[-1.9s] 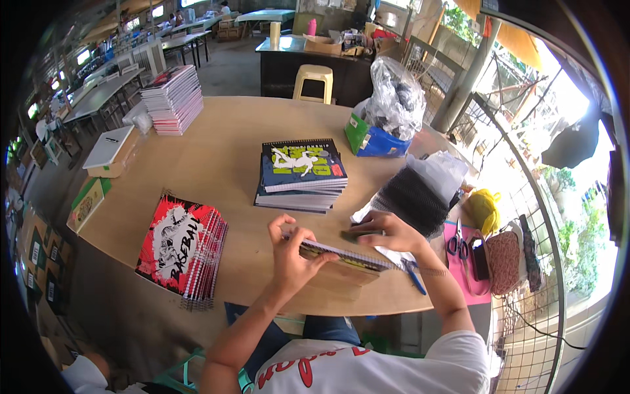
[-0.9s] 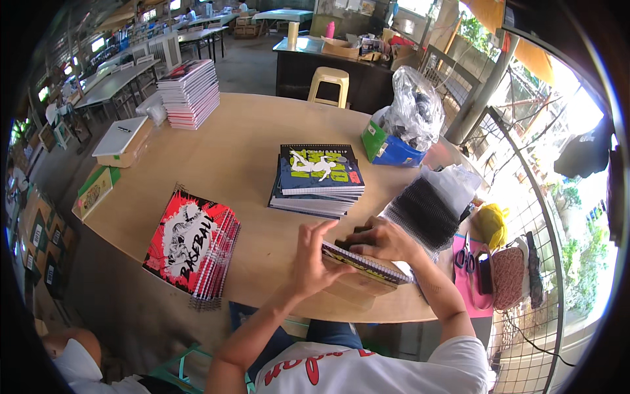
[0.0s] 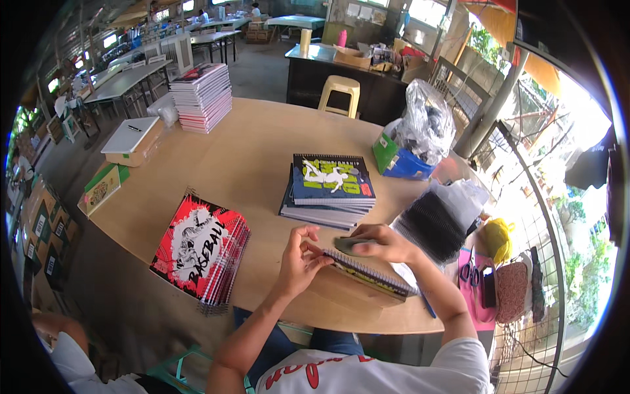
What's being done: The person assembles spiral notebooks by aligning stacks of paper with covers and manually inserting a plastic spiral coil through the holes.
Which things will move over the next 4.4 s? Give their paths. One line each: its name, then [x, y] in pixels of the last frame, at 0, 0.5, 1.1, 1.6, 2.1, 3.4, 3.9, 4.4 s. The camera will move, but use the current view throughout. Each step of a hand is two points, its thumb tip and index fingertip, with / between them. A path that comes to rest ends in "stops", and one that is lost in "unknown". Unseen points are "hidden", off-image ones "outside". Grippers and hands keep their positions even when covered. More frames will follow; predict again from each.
navy badminton notebook: [366, 277] [369, 276] [373, 277] [369, 273] [372, 272] [193, 251] [193, 238] [193, 238]
blue-handled pliers: [428, 303] [409, 278] [382, 246] [355, 243] [386, 255] [391, 257] stops
clear plastic wrapper: hidden hidden [130, 212] [130, 212] [130, 212] [130, 212] [153, 193] [296, 55]
left hand: [333, 260]/[318, 231] [336, 256]/[331, 250] [338, 256]/[333, 228] [340, 252]/[322, 219] [339, 273]/[298, 222] [166, 259]/[155, 251] [132, 198]/[106, 204] [261, 111]/[296, 69]
right hand: [356, 251]/[349, 242] [420, 276]/[430, 263] [385, 261]/[375, 237] [366, 259]/[364, 241] [386, 257]/[381, 229] [168, 238]/[168, 222] [224, 222]/[220, 205] [352, 219]/[376, 166]

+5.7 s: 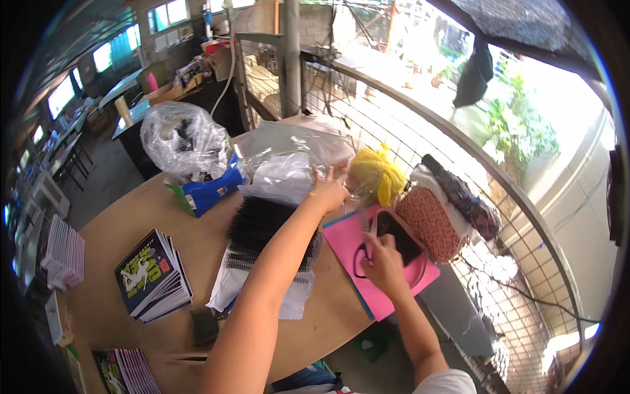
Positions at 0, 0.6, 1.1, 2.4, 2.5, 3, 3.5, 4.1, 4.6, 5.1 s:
navy badminton notebook: [144, 270] [144, 270] [149, 258] [233, 310] [227, 322] [209, 333] [200, 346] [197, 351] stops
clear plastic wrapper: [310, 158] [333, 142] [241, 232] hidden hidden hidden hidden hidden hidden hidden
black-handled scissors: [366, 252] [339, 185] [310, 230] stops
black spiral coil: hidden hidden hidden hidden hidden hidden [268, 242] [250, 335] [246, 349] [253, 345]
wooden notebook stand: [189, 362] [189, 362] [195, 376] outside stops
left hand: [337, 208]/[343, 205] [307, 276]/[328, 268] [125, 278]/[115, 280] [179, 363]/[167, 335] [180, 370]/[164, 340] [241, 335]/[217, 328] [223, 340]/[210, 333] [220, 353]/[217, 352] [223, 360]/[219, 359] [224, 359]/[221, 359]
right hand: [366, 261]/[367, 236] [342, 181]/[346, 174] [236, 367]/[209, 339] [240, 340]/[238, 314] [248, 351]/[246, 316] [253, 335]/[251, 308] [252, 260]/[253, 259] [246, 340]/[235, 333] [244, 355]/[233, 350] [249, 351]/[240, 346]

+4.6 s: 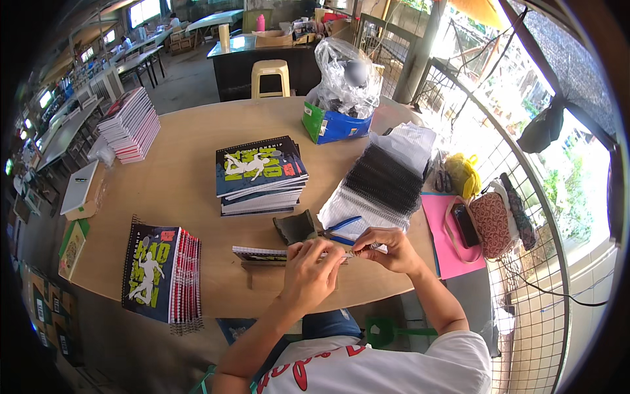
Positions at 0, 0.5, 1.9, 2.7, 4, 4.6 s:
dark green rubber pad: [294, 228] [294, 228] [312, 211] [351, 235] [363, 209] [363, 209]
left hand: [339, 260]/[342, 255] [339, 259]/[342, 256] [355, 264]/[345, 255] [333, 259]/[321, 251] [331, 255]/[326, 254] [330, 257]/[327, 252]
right hand: [360, 259]/[356, 250] [359, 260]/[354, 252] [317, 223]/[305, 207] [361, 230]/[344, 234] [347, 261]/[350, 248] [344, 261]/[343, 244]

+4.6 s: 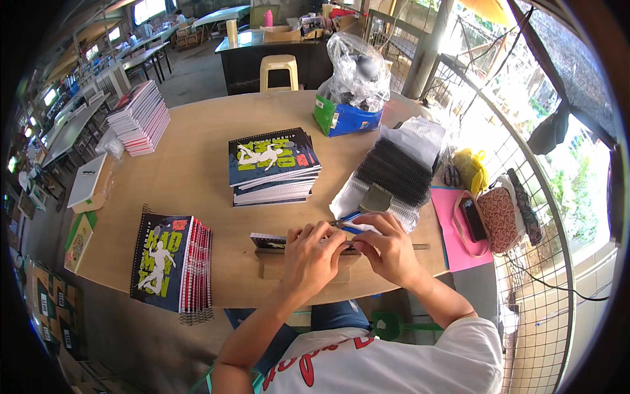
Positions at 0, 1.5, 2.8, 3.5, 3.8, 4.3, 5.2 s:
navy badminton notebook: [295, 244] [301, 250] [319, 250] stops
dark green rubber pad: [376, 199] [380, 222] [368, 222] [370, 227] [361, 230] [367, 220] [347, 235]
black spiral coil: [386, 247] [390, 255] [379, 255] [382, 252] [377, 249] [379, 252] [370, 251]
left hand: [343, 245]/[341, 241] [351, 258]/[344, 253] [337, 251]/[329, 246] [334, 249]/[331, 245] [329, 247]/[328, 242] [349, 253]/[349, 245] [324, 251]/[324, 246]
right hand: [357, 251]/[357, 233] [393, 222]/[369, 219] [381, 220]/[368, 234] [380, 228]/[358, 231] [374, 226]/[356, 230] [379, 223]/[363, 219] [366, 235]/[350, 236]

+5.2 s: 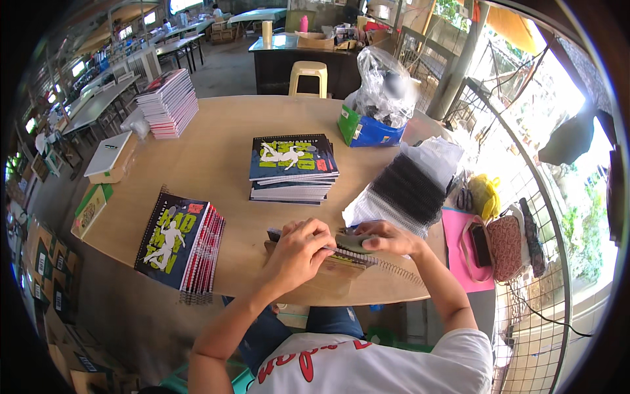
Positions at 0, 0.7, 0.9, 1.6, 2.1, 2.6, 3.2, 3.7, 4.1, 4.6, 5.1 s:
navy badminton notebook: [325, 253] [323, 253] [324, 255] [342, 259] [328, 254] [331, 255] [334, 253] [338, 253] [335, 249] [343, 242] [345, 240]
dark green rubber pad: [354, 241] [344, 240] [351, 242] [355, 232] [369, 234] [362, 235] [349, 223] [355, 199] stops
blue-handled pliers: hidden hidden hidden hidden hidden hidden hidden [359, 233] [380, 230] [366, 267] [354, 265]
black spiral coil: [374, 261] [361, 258] [366, 260] [363, 252] [358, 254] [371, 256] [369, 252] [375, 252] [371, 247] [376, 228] [367, 232]
wooden notebook stand: [323, 276] [323, 276] [323, 276] [323, 276] [323, 276] [323, 276] [323, 276] [323, 276] [323, 276] [338, 267] [330, 264]
left hand: [330, 254]/[331, 249] [314, 249]/[314, 241] [314, 249]/[313, 240] [327, 251]/[324, 244] [314, 248]/[308, 239] [323, 248]/[318, 241] [337, 255]/[337, 241] [330, 255]/[333, 244] [331, 251]/[330, 238] [325, 245]/[324, 237] [323, 245]/[326, 237]
right hand: [373, 245]/[357, 245] [358, 243]/[347, 238] [363, 238]/[348, 238] [388, 227]/[365, 226] [378, 227]/[357, 231] [374, 234]/[357, 236] [349, 239]/[340, 226] [356, 248]/[353, 227] [376, 230]/[380, 212] [358, 274]/[375, 255] [340, 265]/[356, 250]

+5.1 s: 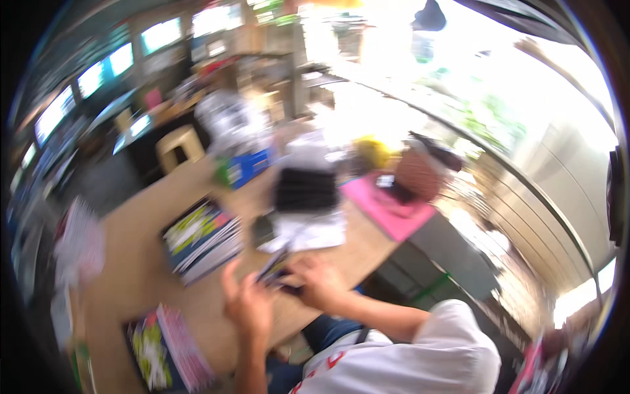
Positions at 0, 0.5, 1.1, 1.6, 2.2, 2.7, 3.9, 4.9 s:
blue-handled pliers: [287, 283] [298, 267] [334, 243] [336, 244] [338, 251] [336, 248] [336, 247] [351, 242]
black spiral coil: [283, 250] [285, 249] [291, 243] [291, 243] [297, 242] [297, 238] [295, 242] hidden
left hand: [259, 284]/[256, 276] [254, 283]/[246, 275] [255, 286]/[244, 281] [259, 280]/[251, 277] [259, 285]/[248, 283] [261, 282]/[247, 280] [257, 280]/[247, 282] [268, 285]/[264, 276]
right hand: [285, 289]/[288, 270] [300, 271]/[307, 257] [329, 248]/[343, 232] [339, 253]/[348, 233] [344, 259]/[351, 239] [346, 256]/[352, 237] [343, 257]/[349, 239] [279, 278]/[274, 273]

